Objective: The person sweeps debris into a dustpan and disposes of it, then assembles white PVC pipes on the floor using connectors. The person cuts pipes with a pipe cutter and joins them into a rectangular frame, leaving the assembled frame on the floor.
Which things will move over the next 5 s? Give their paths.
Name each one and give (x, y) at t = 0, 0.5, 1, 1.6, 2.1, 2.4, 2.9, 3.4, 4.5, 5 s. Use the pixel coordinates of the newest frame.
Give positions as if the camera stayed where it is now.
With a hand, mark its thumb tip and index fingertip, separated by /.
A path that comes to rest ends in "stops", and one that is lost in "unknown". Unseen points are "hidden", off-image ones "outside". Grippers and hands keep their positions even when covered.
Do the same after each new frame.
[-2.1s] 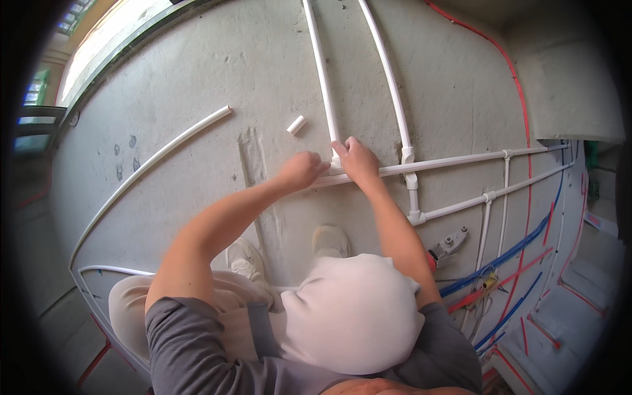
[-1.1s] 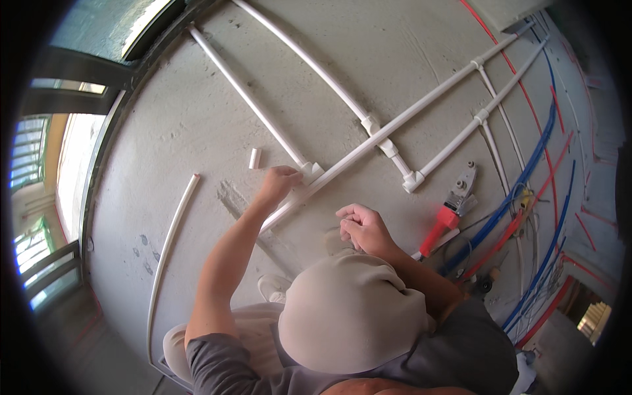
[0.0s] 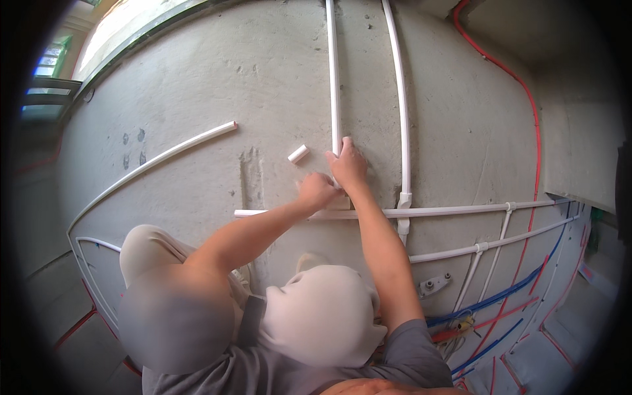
white pipe with tee fitting: (334, 89) (335, 94) (336, 92) (336, 128) stops
red pipe cutter: hidden hidden hidden hidden hidden hidden hidden hidden (419, 339) (434, 360)
left hand: (343, 192)/(329, 197) (340, 190)/(336, 192) (340, 188)/(337, 190) (337, 195)/(328, 193) (328, 170)/(318, 177) (311, 129)/(301, 147) (330, 120)/(313, 132) (249, 172)/(243, 168) (277, 161)/(274, 159) (235, 171)/(229, 176)
right hand: (329, 152)/(344, 142) (332, 152)/(343, 146) (332, 151)/(342, 147) (379, 252)/(384, 245) (343, 323)/(321, 306) (357, 322)/(353, 322) (363, 320)/(366, 321) (341, 347)/(342, 348) (413, 342)/(412, 341) (417, 338)/(426, 337)

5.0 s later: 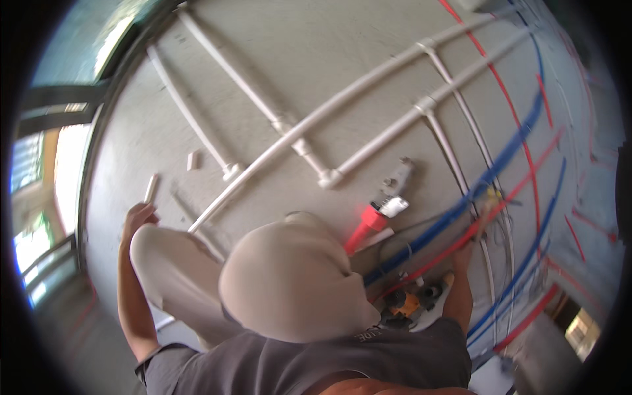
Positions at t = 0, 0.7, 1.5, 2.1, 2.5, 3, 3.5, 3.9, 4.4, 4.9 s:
long white pipe: (311, 120) (311, 120) (311, 120) (311, 120) (311, 120) (304, 126) (302, 128) (300, 127) (318, 118) (321, 117)
red pipe cutter: (483, 263) (522, 286) (259, 237) (261, 212) (253, 215) (310, 108) (307, 111) (271, 139) stops
left hand: (151, 202)/(154, 208) (204, 235)/(207, 238) (204, 226)/(218, 226) (264, 224)/(259, 206) (253, 227)/(255, 219) (227, 207)/(218, 198) (226, 206)/(219, 199) (226, 205)/(219, 198) (231, 172)/(229, 171) (240, 169)/(240, 172)
right hand: (460, 245)/(470, 239) (545, 271)/(547, 261) (292, 225)/(281, 221) (282, 227)/(283, 210) (263, 246)/(255, 222) (308, 132)/(320, 123) (302, 133)/(316, 125) (274, 155)/(282, 146) stops

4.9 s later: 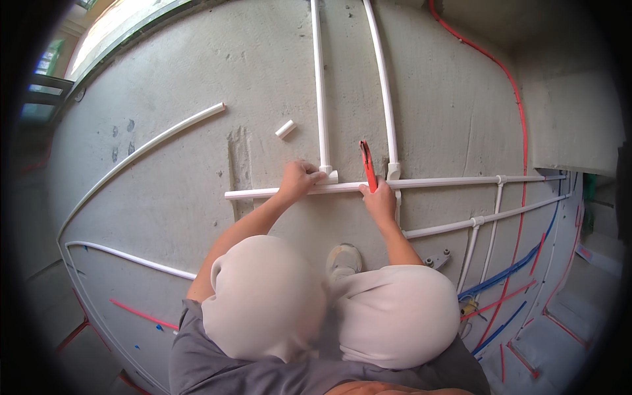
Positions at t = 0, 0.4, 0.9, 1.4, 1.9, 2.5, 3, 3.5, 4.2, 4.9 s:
red pipe cutter: (368, 166) (367, 168) (369, 166) (369, 167) (368, 169) (342, 233) (337, 224) stops
left hand: (322, 174)/(316, 174) (320, 176)/(316, 174) (322, 190)/(320, 176) (317, 193)/(321, 175) stops
right hand: (361, 186)/(370, 184) (360, 186)/(370, 183) (361, 187)/(370, 184) (362, 186)/(370, 184) (360, 187)/(368, 184) (329, 245)/(335, 246) (320, 228)/(330, 235) (320, 223)/(331, 228) (320, 223)/(329, 227) (324, 235)/(333, 235)

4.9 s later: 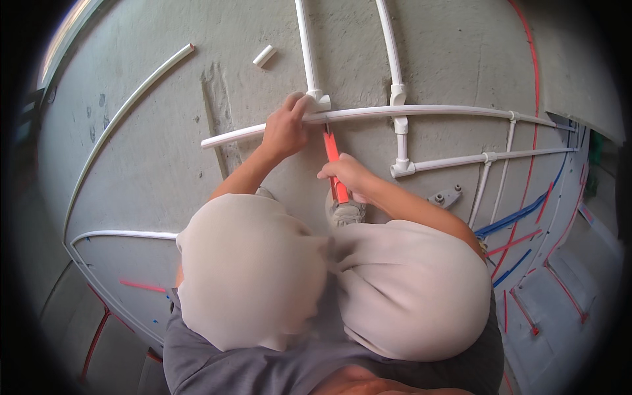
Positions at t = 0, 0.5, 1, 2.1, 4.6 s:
short white pipe offcut: hidden hidden hidden (245, 135) (169, 158)
red pipe cutter: (333, 156) (336, 172) (347, 177) (337, 149) (441, 29)
left hand: (306, 123)/(310, 104) (312, 125)/(307, 120) (324, 112)/(309, 114) (318, 120)/(317, 113) (252, 146)/(244, 148)
right hand: (320, 171)/(330, 170) (329, 198)/(332, 192) (335, 198)/(341, 186) (324, 166)/(331, 156) (428, 38)/(450, 43)

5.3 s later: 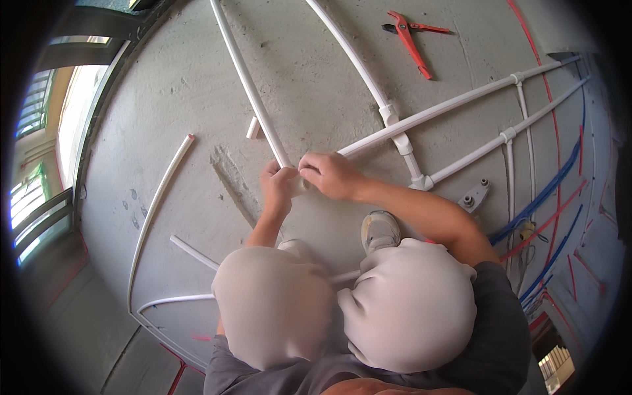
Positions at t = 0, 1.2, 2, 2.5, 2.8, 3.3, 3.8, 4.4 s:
white pipe with tee fitting: (247, 84) (243, 85) (431, 319) (251, 89) (247, 119) (245, 141) (247, 122) (254, 118)
red-handled pipe welder: (468, 202) (468, 202) (496, 220) (558, 201) (527, 189) (475, 218) (353, 221) (337, 194)
left hand: (290, 169)/(291, 168) (284, 165)/(283, 170) outside/(361, 381) (304, 175)/(274, 167) (273, 191)/(291, 180) (255, 221)/(286, 200) (277, 187)/(279, 187) (283, 177)/(286, 179)
right hand: (305, 172)/(306, 169) (403, 252)/(410, 251) (463, 257)/(470, 244) (507, 256)/(519, 236) (485, 245)/(498, 226) (448, 255)/(458, 249) (352, 255)/(358, 241) (341, 237)/(346, 225)

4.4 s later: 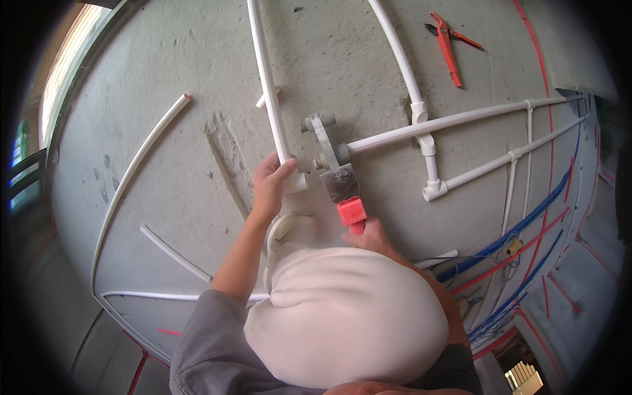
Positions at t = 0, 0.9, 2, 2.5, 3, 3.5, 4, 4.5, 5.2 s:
white pipe with tee fitting: (268, 87) (267, 70) (263, 82) (275, 91) (276, 96) (275, 94) (278, 96) (279, 98) (282, 102)
red-handled pipe welder: (343, 188) (342, 193) (334, 194) (340, 200) (339, 198) (338, 202) (341, 205) (340, 204) (344, 209)
left hand: (290, 160)/(291, 163) (291, 150)/(295, 155) (280, 153)/(285, 155) (293, 145)/(297, 151) (295, 143)/(297, 146) (293, 146)/(296, 147) (296, 145)/(299, 148) stops

